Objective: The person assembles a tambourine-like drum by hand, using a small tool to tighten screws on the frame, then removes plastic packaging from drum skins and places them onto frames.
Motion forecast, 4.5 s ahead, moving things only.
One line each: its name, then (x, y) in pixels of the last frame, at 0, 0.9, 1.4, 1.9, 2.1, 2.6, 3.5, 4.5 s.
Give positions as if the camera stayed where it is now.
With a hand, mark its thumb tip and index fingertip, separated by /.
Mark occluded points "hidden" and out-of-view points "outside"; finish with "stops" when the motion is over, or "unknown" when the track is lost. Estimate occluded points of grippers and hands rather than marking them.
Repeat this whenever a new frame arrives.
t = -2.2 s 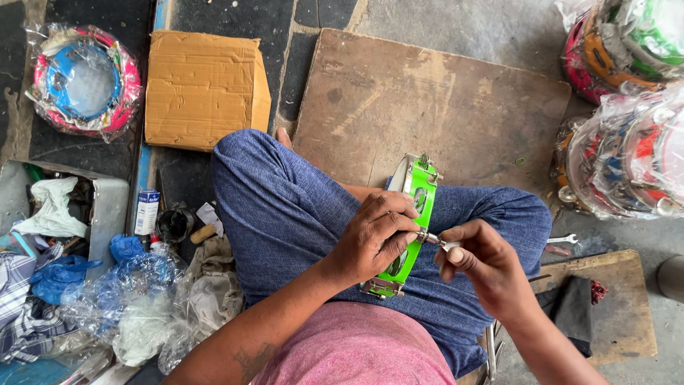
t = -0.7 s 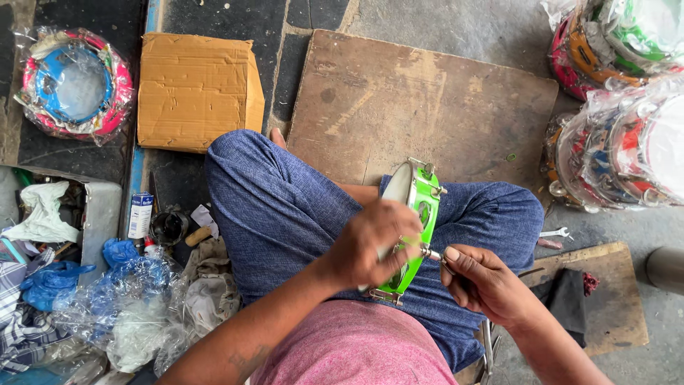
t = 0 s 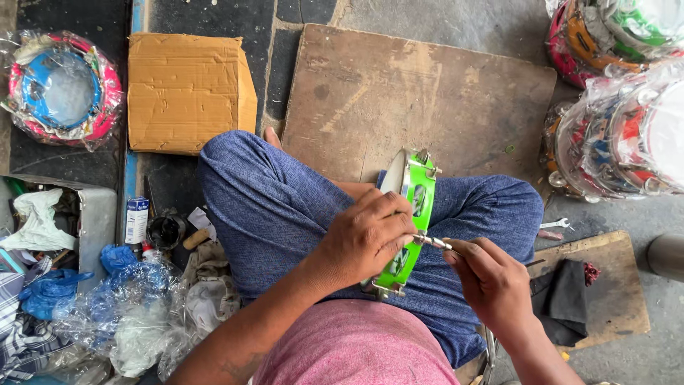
green tambourine: (402, 225) (400, 217) (397, 220) (401, 222) (400, 224) (400, 224) (410, 220) (416, 207)
small metal socket wrench: (444, 245) (437, 234) (436, 240) (438, 250) (438, 245) (436, 250) (446, 232) (458, 197)
left hand: (412, 242)/(410, 231) (409, 228)/(408, 220) (407, 238)/(408, 229) (410, 247)/(410, 238) (408, 245)/(408, 236) (409, 249)/(409, 239) (411, 227)/(418, 213) (427, 188)/(433, 181)
right hand: (449, 254)/(449, 244) (431, 237)/(436, 216) (447, 236)/(439, 244) (450, 239)/(441, 259) (444, 246)/(445, 227) (447, 241)/(439, 265) (451, 242)/(451, 227) (459, 199)/(463, 184)

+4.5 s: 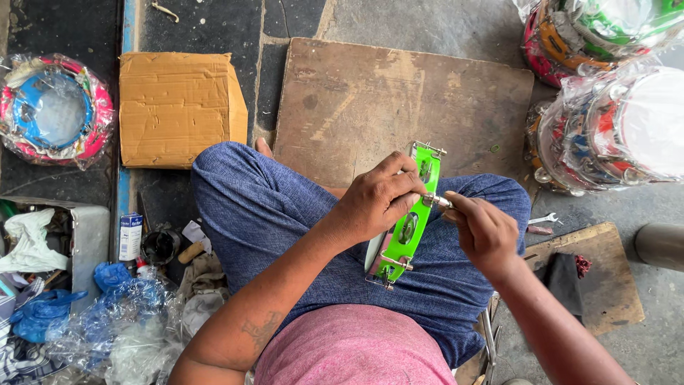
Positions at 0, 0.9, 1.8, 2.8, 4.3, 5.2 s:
green tambourine: (406, 216) (403, 223) (393, 238) (395, 247) (396, 235) (394, 236)
small metal socket wrench: (446, 204) (440, 223) (426, 265) (437, 243) (424, 290) (422, 286)
left hand: (416, 197)/(421, 190) (408, 219)/(413, 210) (425, 197)/(417, 187) (420, 232)/(412, 225) (416, 218)/(415, 207) (409, 223)/(413, 213)
right hand: (447, 206)/(450, 191) (438, 237)/(448, 216) (435, 263)/(438, 279) (449, 238)/(441, 253) (432, 292)/(436, 300) (432, 288)/(423, 308)

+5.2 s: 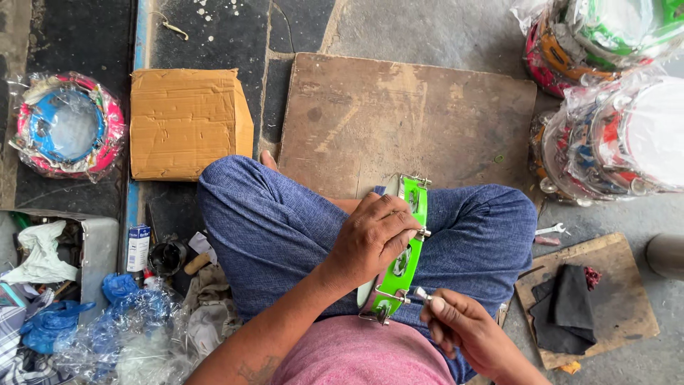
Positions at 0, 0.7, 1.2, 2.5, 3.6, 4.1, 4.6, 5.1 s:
green tambourine: (398, 248) (394, 244) (393, 242) (395, 247) (388, 236) (394, 241) stops
small metal socket wrench: (426, 297) (439, 240) (438, 230) (438, 235) (451, 294) (435, 235) (440, 239) (436, 254)
left hand: (413, 235)/(416, 225) (413, 237)/(416, 227) (413, 228)/(415, 219) (413, 231)/(415, 222) (408, 219)/(403, 212) (413, 232)/(409, 224) (417, 237)/(411, 228) (415, 252)/(409, 243)
right hand: (437, 300)/(428, 320) (443, 250)/(445, 233) (445, 230)/(439, 247) (438, 247)/(446, 225) (457, 298)/(460, 309) (439, 245)/(441, 226) (443, 243)/(445, 234) (448, 243)/(441, 267)

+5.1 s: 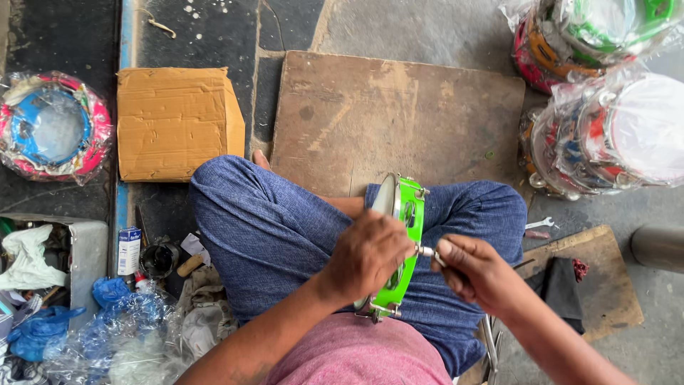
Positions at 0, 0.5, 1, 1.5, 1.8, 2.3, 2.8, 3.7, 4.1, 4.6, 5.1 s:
green tambourine: (394, 246) (396, 239) (397, 240) (396, 240) (397, 240) (398, 237) (397, 239) (396, 242) (404, 256) (405, 240) (398, 234)
small metal socket wrench: (434, 255) (426, 287) (437, 228) (435, 227) (434, 217) (433, 224) (435, 223) (424, 272) (435, 312) (441, 243) (436, 238)
left hand: (415, 252)/(409, 244) (410, 224)/(406, 207) (412, 224)/(408, 214) (411, 225)/(410, 214) (409, 217)/(407, 209) (414, 221)/(410, 214) (411, 219)/(408, 213) (414, 197)/(412, 183) (415, 229)/(415, 218) (414, 240)/(420, 229) (410, 234)/(414, 225)
right hand: (446, 243)/(439, 267) (434, 281)/(435, 298) (443, 237)/(443, 224) (436, 232)/(439, 212) (436, 225)/(437, 208) (441, 213)/(436, 238) (434, 239)/(441, 210) (433, 268)/(430, 287) (444, 321)/(458, 320) (445, 254)/(445, 237) (440, 249)/(442, 226)

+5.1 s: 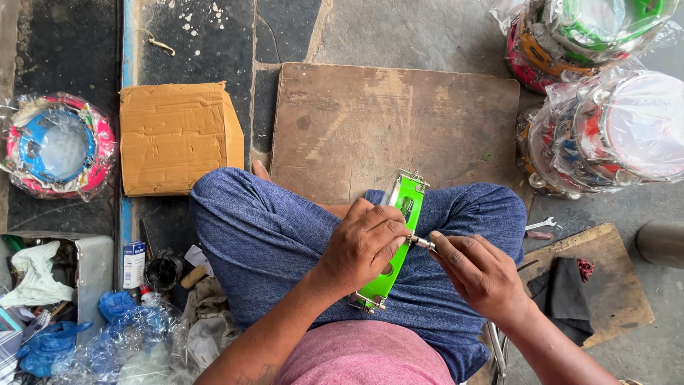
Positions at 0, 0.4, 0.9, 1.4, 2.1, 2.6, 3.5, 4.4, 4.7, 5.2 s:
green tambourine: (391, 242) (390, 243) (390, 243) (391, 244) (391, 247) (388, 257) (389, 254) (387, 247) stops
small metal socket wrench: (429, 245) (429, 241) (428, 236) (431, 249) (428, 253) (432, 269) (431, 238) (433, 224) stops
left hand: (403, 242)/(407, 232) (405, 241)/(408, 230) (407, 238)/(411, 228) (408, 249)/(412, 239) (406, 257)/(409, 244) (419, 203)/(415, 196) (410, 237)/(409, 227) (408, 220)/(406, 212) (408, 221)/(406, 214) (405, 226)/(404, 216)
right hand: (434, 256)/(434, 232) (435, 254)/(434, 229) (432, 250)/(431, 226) (442, 235)/(444, 264) (436, 245)/(430, 267) (440, 269)/(443, 284) (434, 248)/(434, 226) (437, 219)/(436, 227) (429, 232)/(433, 214) (441, 215)/(437, 244)

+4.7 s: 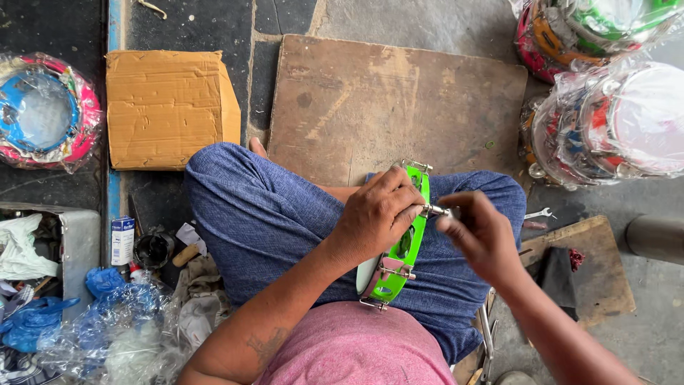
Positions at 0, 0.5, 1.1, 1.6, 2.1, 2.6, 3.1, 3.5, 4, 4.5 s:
green tambourine: (397, 235) (395, 234) (396, 236) (396, 239) (385, 232) (387, 231) (395, 219) (388, 220) stops
small metal socket wrench: (442, 212) (439, 214) (439, 214) (436, 219) (464, 201) (439, 170) (433, 197) (450, 179) (424, 192) (423, 191)
left hand: (419, 209)/(417, 202) (416, 214)/(415, 204) (416, 212)/(416, 202) (415, 215)/(413, 207) (387, 215)/(388, 208) (388, 234)/(387, 227) (400, 263)/(394, 241) (405, 190)/(402, 183) (402, 187)/(399, 180) (401, 187)/(400, 181)
right hand: (438, 221)/(443, 203) (451, 203)/(444, 233) (436, 226)/(445, 205) (449, 210)/(436, 242) (470, 204)/(454, 217) (435, 178)/(431, 172) (433, 207)/(433, 193) (450, 184)/(454, 180) (429, 203)/(428, 184) (425, 199)/(428, 186)

